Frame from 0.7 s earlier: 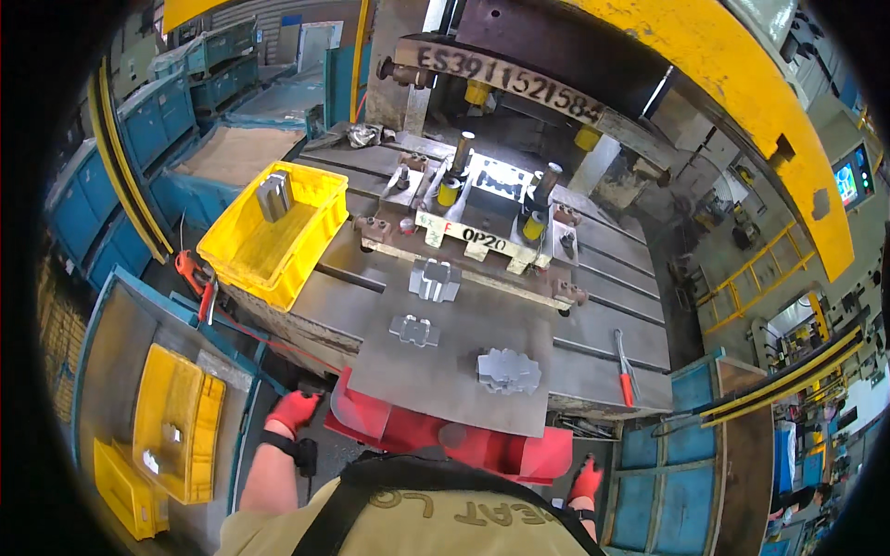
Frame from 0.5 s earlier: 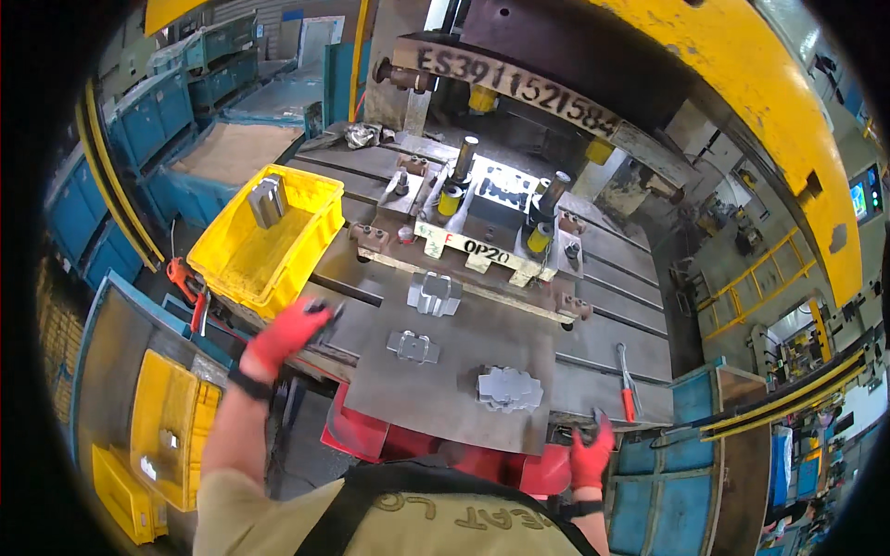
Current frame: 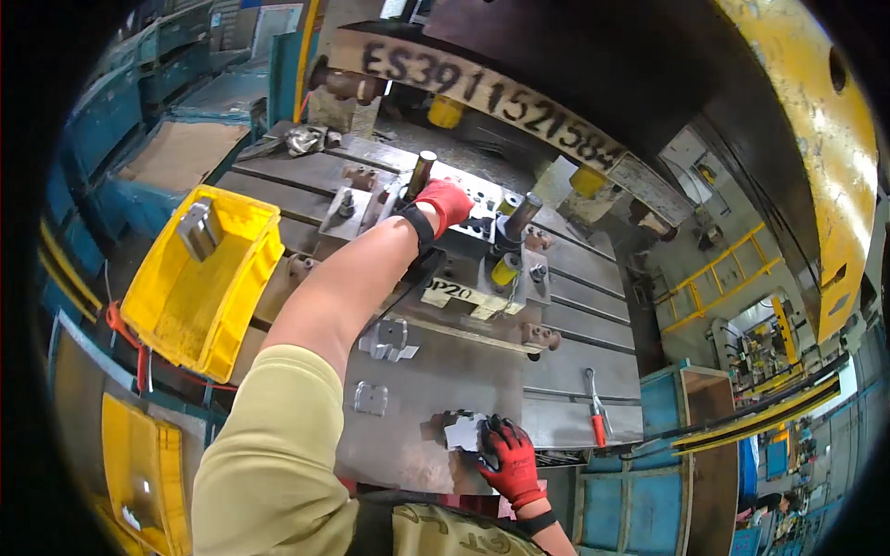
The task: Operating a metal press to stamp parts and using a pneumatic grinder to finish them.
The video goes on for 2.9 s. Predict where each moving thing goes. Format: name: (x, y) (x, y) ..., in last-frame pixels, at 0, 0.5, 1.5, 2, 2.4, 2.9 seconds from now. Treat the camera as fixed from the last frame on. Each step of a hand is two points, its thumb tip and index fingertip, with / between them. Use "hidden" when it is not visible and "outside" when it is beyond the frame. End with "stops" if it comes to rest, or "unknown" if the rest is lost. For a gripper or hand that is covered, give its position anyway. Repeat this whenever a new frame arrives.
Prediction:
stamped metal bracket: (470, 200) (457, 169) (376, 370) (370, 396) stops
flat sheet metal blank: (466, 434) (463, 433) (472, 409) (525, 300) (465, 208) (460, 204)
left hand: (477, 212)/(467, 200) (476, 182)/(471, 177) (372, 371)/(358, 343) (285, 410)/(291, 410) (274, 442)/(278, 444) (289, 452)/(291, 458)
right hand: (489, 465)/(501, 431) (486, 466)/(497, 436) (506, 424)/(504, 406) (536, 311)/(535, 287) (491, 228)/(492, 212) (516, 318)/(526, 293)

